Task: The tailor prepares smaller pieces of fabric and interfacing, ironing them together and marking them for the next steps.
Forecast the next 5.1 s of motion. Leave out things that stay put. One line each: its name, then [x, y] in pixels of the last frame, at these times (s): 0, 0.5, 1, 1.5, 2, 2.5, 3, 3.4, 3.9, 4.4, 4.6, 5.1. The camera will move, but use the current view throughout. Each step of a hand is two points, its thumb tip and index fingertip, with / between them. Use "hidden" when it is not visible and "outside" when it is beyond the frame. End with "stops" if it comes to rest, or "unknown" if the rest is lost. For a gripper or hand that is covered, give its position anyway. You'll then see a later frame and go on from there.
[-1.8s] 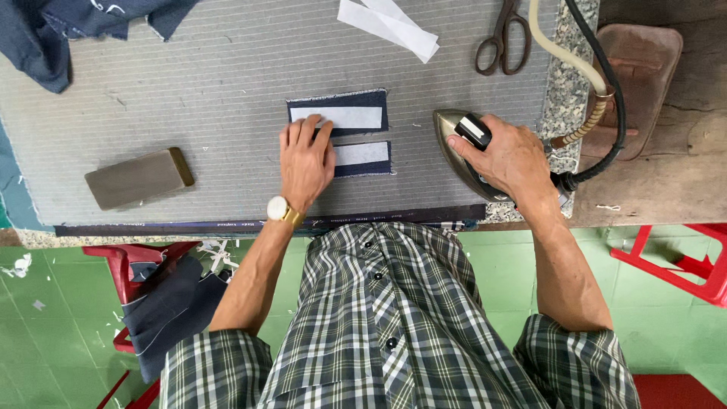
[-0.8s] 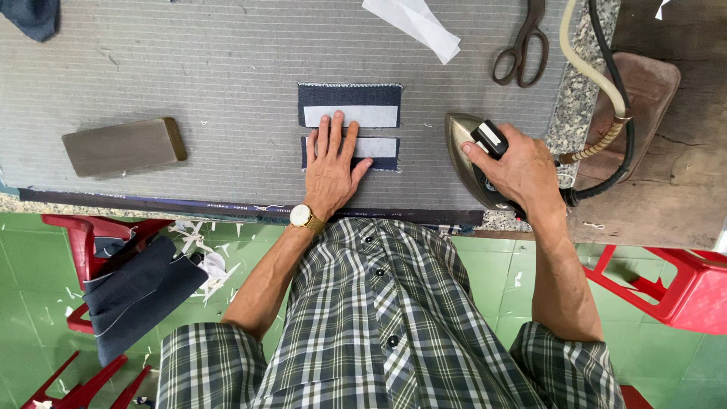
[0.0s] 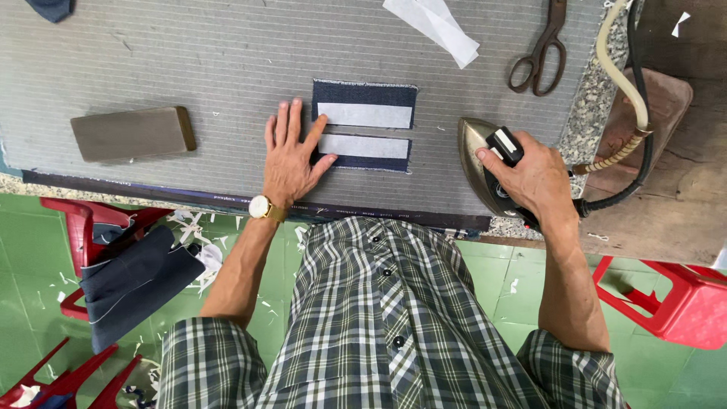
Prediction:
steam iron: [496, 167] [497, 168] [497, 168] [496, 167] [496, 168] [497, 168] [497, 171] [440, 162] [404, 136] [361, 123] [316, 107] [376, 121]
left hand: [339, 156]/[325, 116] [340, 152]/[332, 113] [338, 150]/[333, 114] [337, 149]/[332, 113] [337, 149]/[333, 115] [337, 149]/[333, 115] [337, 150]/[332, 115] [336, 151]/[332, 116] [332, 150]/[331, 116] [255, 141]/[241, 108] [190, 137]/[177, 114] [275, 158]/[269, 144]
right hand: [478, 151]/[501, 146] [480, 150]/[504, 149] [480, 150]/[502, 149] [479, 151]/[503, 150] [480, 151]/[503, 150] [479, 150]/[502, 149] [477, 152]/[502, 149] [400, 161]/[435, 148] [370, 143]/[399, 136] [303, 136]/[333, 130] [247, 132]/[282, 118] [331, 113]/[361, 122]

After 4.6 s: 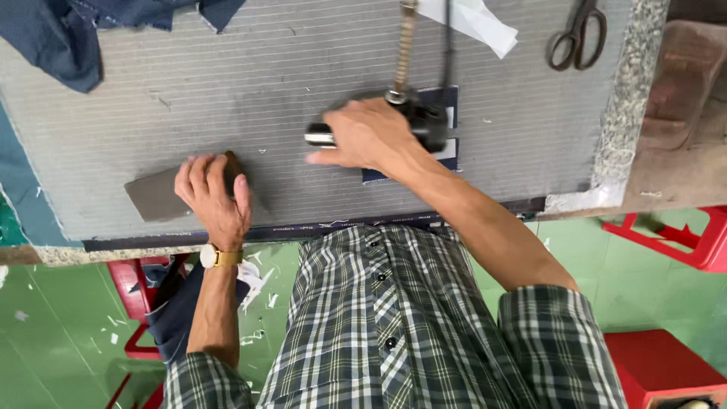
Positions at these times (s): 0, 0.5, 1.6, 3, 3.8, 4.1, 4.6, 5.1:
steam iron: [375, 127] [432, 130] [398, 128] [533, 161] [439, 131] [461, 130] [481, 128] [395, 127]
rectangular metal weight block: [184, 186] [185, 184] [132, 173] [245, 112] [220, 111] stops
left hand: [250, 177]/[233, 157] [326, 182]/[318, 169] [201, 174]/[143, 132] [291, 122]/[281, 94] [333, 176]/[330, 172] [332, 175]/[330, 172] [334, 178]/[329, 173] [335, 200]/[333, 198]
right hand: [315, 162]/[340, 143] [389, 130]/[414, 133] [341, 140]/[361, 136] [484, 174]/[503, 161] [385, 151]/[400, 134] [406, 150]/[422, 136] [425, 148]/[444, 141] [341, 158]/[357, 137]

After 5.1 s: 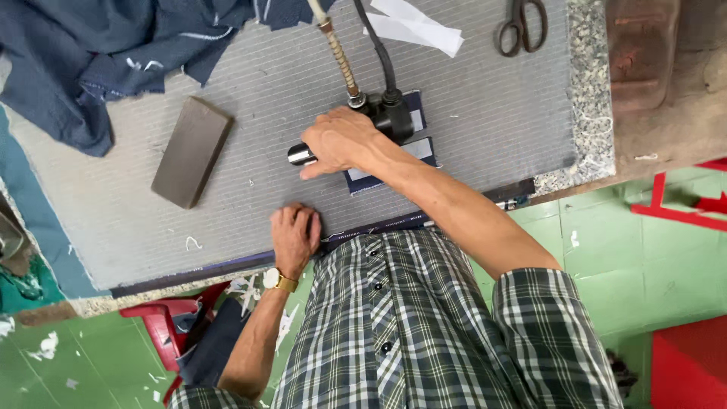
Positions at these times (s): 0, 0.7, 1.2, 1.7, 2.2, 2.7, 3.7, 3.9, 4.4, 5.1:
steam iron: [352, 135] [389, 124] [486, 137] [508, 143] [397, 160] [400, 137] [662, 71] [653, 61] [666, 59] [662, 56]
rectangular metal weight block: [192, 152] [191, 146] [343, 138] [379, 129] [136, 190] [130, 195] stops
wider navy fabric piece: [411, 112] [411, 112] [411, 112] [411, 112] [411, 112] [411, 112] [321, 86] [305, 145] [303, 146] [293, 145]
white interfacing strip: [416, 119] [416, 119] [416, 119] [416, 119] [416, 119] [416, 119] [330, 85] [314, 143] [310, 142] [307, 142]
left hand: [315, 214]/[312, 212] [227, 170]/[180, 146] [347, 164]/[347, 136] [380, 154]/[384, 125] [175, 196]/[162, 175] [318, 129]/[311, 109] [305, 111]/[303, 106] [300, 168]/[287, 163] [305, 163]/[296, 160] outside
right hand: [305, 174]/[320, 151] [337, 177]/[354, 149] [436, 154]/[460, 141] [471, 145]/[501, 142] [339, 185]/[367, 168] [348, 144]/[372, 134] [680, 8]/[687, 67] outside/[677, 48] [659, 32]/[675, 20] outside

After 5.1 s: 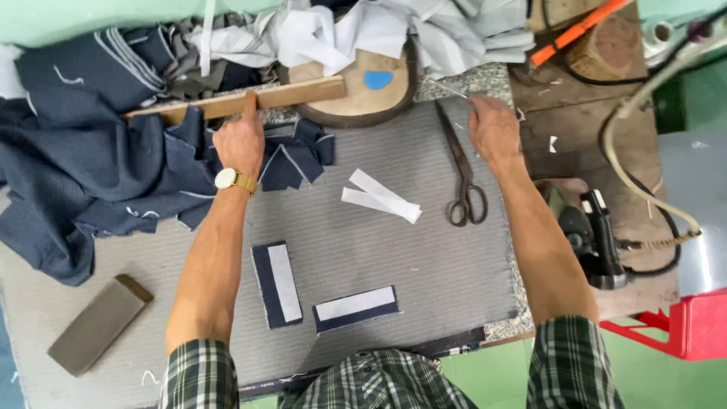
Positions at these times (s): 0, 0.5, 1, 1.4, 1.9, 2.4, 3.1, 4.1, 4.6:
wooden ruler: [236, 103] [194, 255] [258, 254] [270, 262] stops
silver pen: [451, 90] [480, 95] [392, 226] [353, 269] [310, 275] [299, 263] [311, 317] [325, 333] [330, 301]
left hand: [256, 117]/[251, 92] [217, 283]/[189, 262] [274, 300]/[269, 290] [286, 293]/[266, 265] [287, 287]/[267, 256] [286, 287]/[267, 256] [286, 288]/[267, 257] [286, 286]/[267, 257] [281, 294]/[261, 262]
right hand: [474, 112]/[471, 100] [488, 111]/[490, 106] [385, 229]/[387, 216] [348, 272]/[343, 259] [298, 282]/[291, 274] [290, 270]/[281, 260] [304, 324]/[295, 313] [313, 335]/[308, 324] [320, 304]/[313, 299]

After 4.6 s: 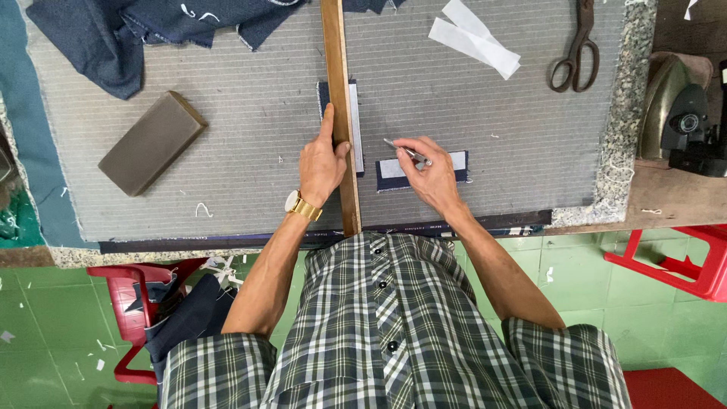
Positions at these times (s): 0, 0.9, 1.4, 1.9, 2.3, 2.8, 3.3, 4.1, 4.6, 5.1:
wider navy fabric piece: [341, 127] [341, 127] [341, 127] [341, 127] [341, 127] [341, 127] [336, 113] [364, 105] stops
white interfacing strip: [356, 127] [356, 127] [356, 127] [356, 127] [356, 127] [356, 127] [346, 113] [374, 99] stops
wooden ruler: [340, 100] [339, 101] [339, 101] [339, 102] [338, 99] [288, 12] [262, 70] stops
silver pen: [408, 152] [388, 123] [368, 120] [366, 102] [375, 179] [530, 8] stops
large tailor's scissors: [580, 36] [580, 36] [580, 36] [580, 36] [580, 36] [580, 36] [579, 29] [511, 164] [441, 200] [429, 182]
left hand: [346, 148]/[330, 105] [347, 145]/[329, 104] [346, 146]/[329, 105] [345, 144]/[329, 104] [346, 145]/[329, 104] [264, 99]/[255, 77] [371, 158]/[359, 139] [372, 124]/[357, 104] [376, 128]/[364, 111] [376, 127]/[364, 109]
right hand: [398, 152]/[392, 145] [377, 124]/[370, 115] [359, 125]/[352, 115] [353, 107]/[360, 116] [367, 176]/[361, 169] [503, 64]/[542, 7] [564, 78]/[573, 62] [532, 188]/[508, 200] [462, 233]/[454, 222] [441, 217]/[439, 200]

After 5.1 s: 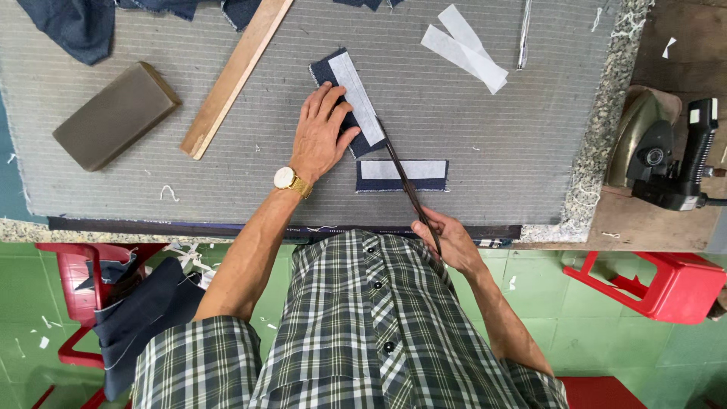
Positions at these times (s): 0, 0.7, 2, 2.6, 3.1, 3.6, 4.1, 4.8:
large tailor's scissors: [409, 190] [408, 188] [398, 173] [394, 165] [388, 156] [385, 149] [384, 143] [379, 125]
left hand: [361, 128]/[351, 109] [362, 128]/[352, 109] [359, 128]/[349, 110] [343, 106]/[337, 97] stops
right hand: [416, 226]/[416, 208] [412, 227]/[416, 209] [400, 210]/[403, 197] [394, 198]/[395, 189] [389, 192]/[390, 184] [384, 181]/[387, 178] [383, 178]/[385, 173] [378, 161]/[381, 154]

